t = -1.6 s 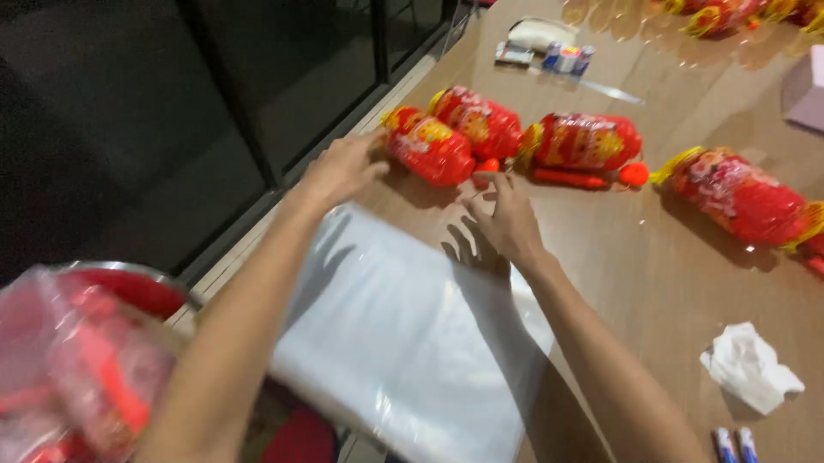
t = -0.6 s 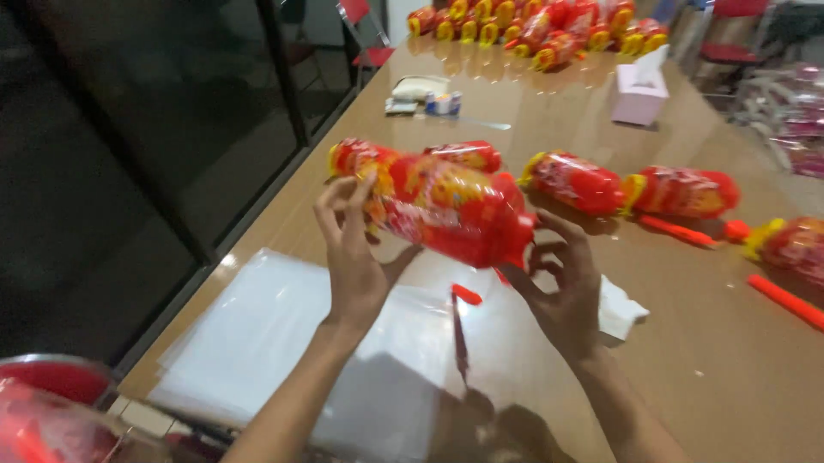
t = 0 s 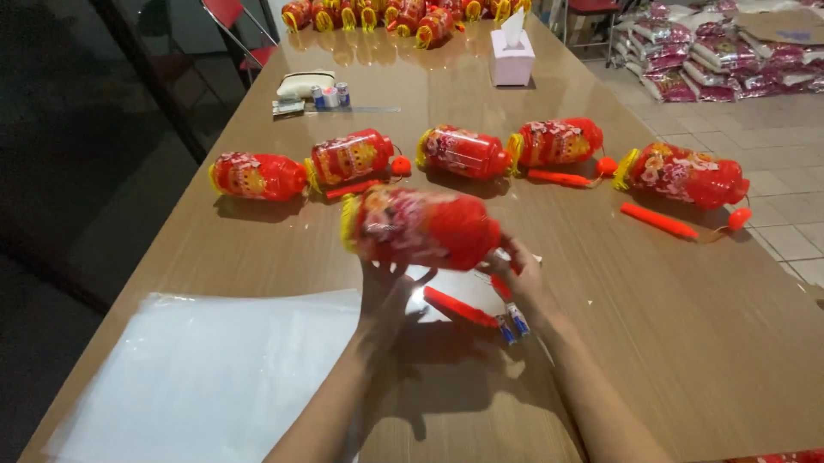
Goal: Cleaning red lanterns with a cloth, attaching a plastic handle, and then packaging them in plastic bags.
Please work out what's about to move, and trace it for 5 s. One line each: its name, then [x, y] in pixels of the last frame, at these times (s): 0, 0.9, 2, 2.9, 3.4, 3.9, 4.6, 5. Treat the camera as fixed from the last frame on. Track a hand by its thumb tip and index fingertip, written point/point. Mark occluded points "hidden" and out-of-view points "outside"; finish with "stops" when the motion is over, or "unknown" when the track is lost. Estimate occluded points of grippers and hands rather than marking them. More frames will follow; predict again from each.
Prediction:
red lantern with handle: [422, 229] [400, 257] [412, 265] [420, 282] [425, 280] [401, 259] [391, 253] [403, 272]
white wiping tissue: [525, 265] [513, 247] [525, 224] [448, 244] [456, 257] [412, 285] [418, 281] [444, 274]
left hand: [416, 263]/[371, 222] [357, 243]/[397, 234] [368, 248]/[412, 242] [392, 262]/[432, 258] [393, 270]/[428, 262] [372, 257]/[410, 245] [352, 252]/[388, 242] [362, 259]/[406, 247]
right hand: [486, 254]/[488, 224] [549, 228]/[533, 243] [532, 227]/[536, 235] [458, 309]/[447, 222] [451, 305]/[455, 224] [390, 367]/[388, 293] [394, 379]/[391, 284] [410, 335]/[438, 253]

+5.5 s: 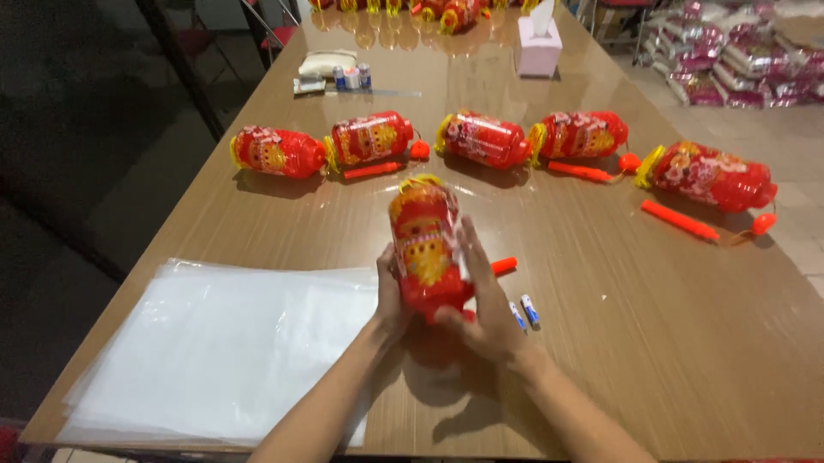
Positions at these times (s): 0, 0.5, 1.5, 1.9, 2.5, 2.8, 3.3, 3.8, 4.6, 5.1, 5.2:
red lantern with handle: [427, 251] [464, 288] [426, 247] [446, 272] [402, 238] [446, 277] [461, 306] [456, 317] [452, 294] [443, 278] [442, 278]
white wiping tissue: [460, 244] [507, 234] [465, 256] [475, 247] [438, 262] [468, 245] [494, 240] [493, 268] [536, 248] [481, 263] [482, 264]
left hand: [391, 238]/[427, 235] [468, 296]/[459, 239] [418, 249]/[408, 219] [451, 276]/[455, 253] [400, 210]/[424, 229] [435, 266]/[457, 254] [458, 316]/[474, 279] [451, 333]/[475, 283] [447, 317]/[460, 260] [450, 311]/[447, 243] [452, 308]/[445, 242]
right hand: [429, 317]/[455, 226] [493, 273]/[500, 205] [447, 279]/[466, 227] [473, 304]/[475, 218] [407, 337]/[415, 257] [463, 304]/[460, 224] [516, 297]/[490, 216] [495, 292]/[475, 252] [523, 237]/[516, 246] [457, 274]/[462, 239] [455, 277]/[454, 259]

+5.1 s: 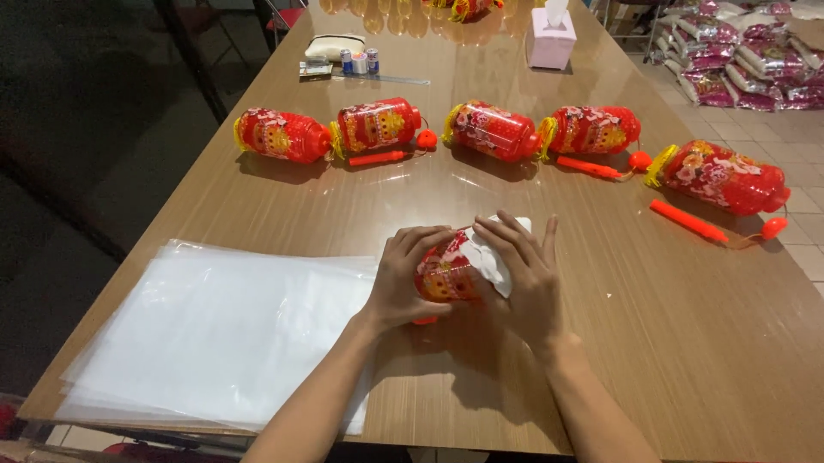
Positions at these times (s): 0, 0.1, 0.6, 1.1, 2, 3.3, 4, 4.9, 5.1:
red lantern with handle: [451, 268] [450, 267] [475, 262] [465, 260] [454, 254] [471, 247] [454, 240] [397, 212] [404, 217]
white wiping tissue: [492, 253] [493, 254] [556, 228] [523, 256] [492, 272] [513, 246] [498, 251] [442, 252] [447, 255]
left hand: [457, 301]/[457, 232] [458, 298]/[455, 230] [471, 305]/[455, 226] [458, 296]/[448, 225] [414, 253]/[441, 216] [455, 270]/[441, 210] [429, 249]/[439, 208] [368, 210]/[409, 208] [377, 213]/[417, 212]
right hand: [466, 263]/[473, 227] [466, 267]/[465, 248] [568, 232]/[547, 229] [469, 295]/[509, 217] [449, 294]/[473, 228] [477, 290]/[525, 206] [482, 283]/[492, 214] [416, 309]/[425, 241] [422, 307]/[432, 241]

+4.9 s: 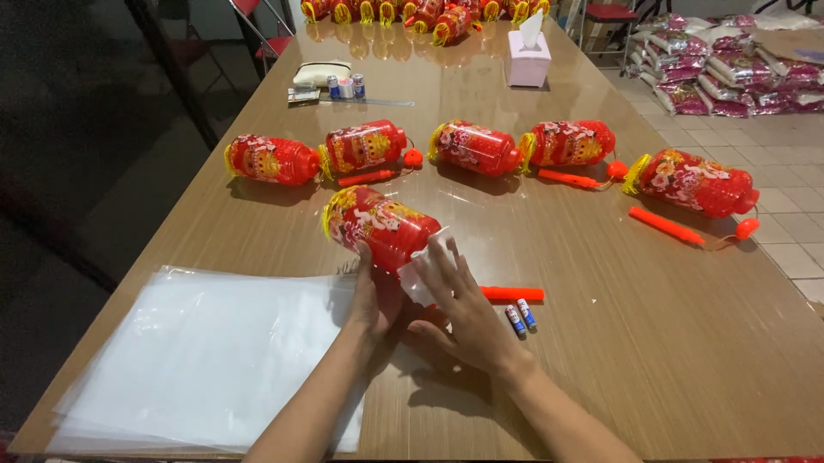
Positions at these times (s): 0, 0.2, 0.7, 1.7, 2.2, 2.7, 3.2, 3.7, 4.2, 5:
red lantern with handle: [382, 230] [389, 235] [391, 238] [397, 240] [411, 245] [391, 236] [383, 237] [391, 240] [414, 250] [424, 252]
white wiping tissue: [426, 268] [431, 270] [438, 279] [457, 272] [499, 249] [486, 243] [440, 276] [447, 276] [438, 271] [466, 256]
left hand: [353, 230]/[394, 226] [362, 232]/[402, 230] [360, 232]/[406, 230] [360, 231]/[409, 228] [376, 240]/[401, 229] [366, 234]/[390, 224] [357, 244]/[387, 227] [390, 236]/[398, 230] [448, 296]/[420, 247] [389, 257]/[409, 231]
right hand: [403, 324]/[408, 258] [409, 322]/[416, 257] [452, 289]/[476, 220] [444, 286]/[447, 266] [493, 249]/[496, 251] [493, 251]/[483, 249] [439, 280]/[438, 274] [453, 276]/[453, 273] [451, 283]/[442, 249] [463, 254]/[432, 249]

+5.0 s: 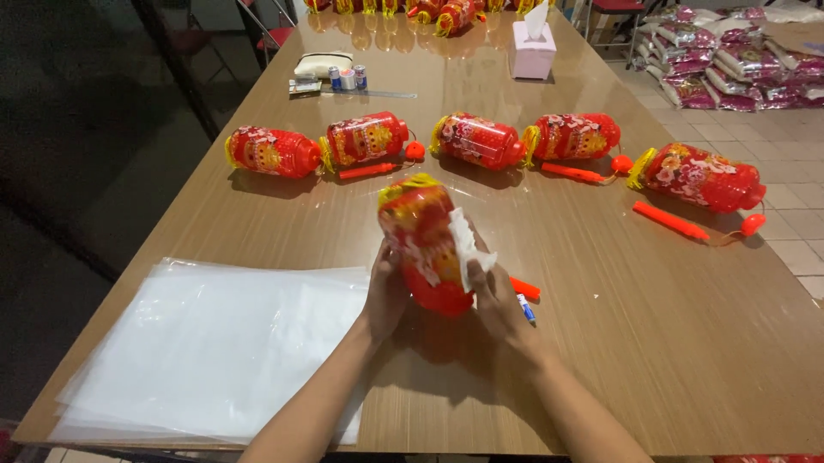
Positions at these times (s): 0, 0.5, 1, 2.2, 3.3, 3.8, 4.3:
red lantern with handle: [426, 244] [433, 268] [416, 251] [417, 251] [369, 234] [360, 232] [384, 246]
white wiping tissue: [469, 248] [450, 252] [457, 263] [458, 261] [436, 290] [443, 282] [470, 272]
left hand: [390, 249]/[411, 223] [397, 249]/[415, 227] [376, 240]/[396, 212] [377, 237]/[417, 233] [317, 232]/[357, 228] [310, 225]/[339, 216] [378, 228]/[325, 229]
right hand: [465, 246]/[433, 241] [454, 269]/[475, 207] [449, 270]/[426, 237] [451, 265]/[433, 277] [427, 311]/[425, 257] [434, 297]/[438, 279] [464, 269]/[465, 265]

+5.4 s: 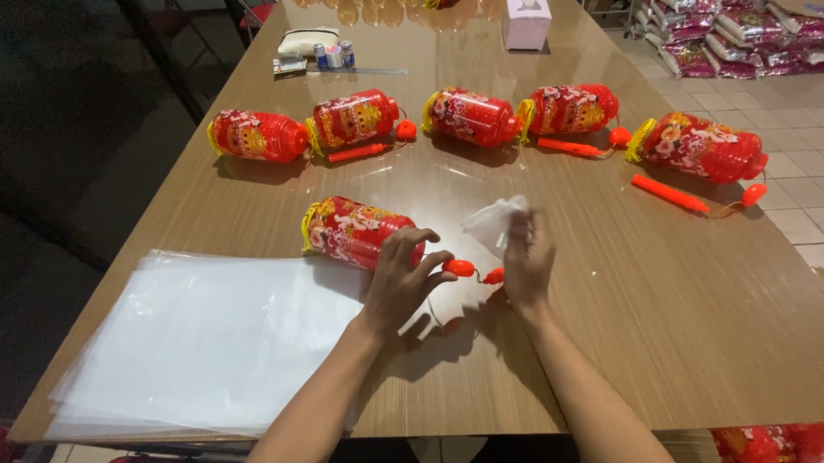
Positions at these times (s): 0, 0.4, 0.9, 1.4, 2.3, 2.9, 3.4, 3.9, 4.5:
red lantern with handle: [360, 234] [358, 231] [359, 228] [358, 227] [350, 223] [349, 222] [359, 216] stops
white wiping tissue: [496, 224] [440, 262] [456, 268] [456, 272] [460, 261] [456, 253] [462, 261] stops
left hand: [458, 277]/[449, 255] [441, 264]/[426, 260] [442, 271]/[434, 254] [441, 266]/[430, 256] [411, 242]/[406, 230] [445, 261]/[431, 228] [447, 267]/[445, 247] [455, 266]/[451, 251] [434, 252]/[434, 247]
right hand: [517, 215]/[503, 220] [432, 278]/[424, 256] [440, 275]/[435, 259] [443, 274]/[432, 265] [459, 266]/[451, 252] [463, 251]/[457, 254] [462, 257]/[456, 263] [466, 254]/[461, 246] [459, 264]/[455, 247]

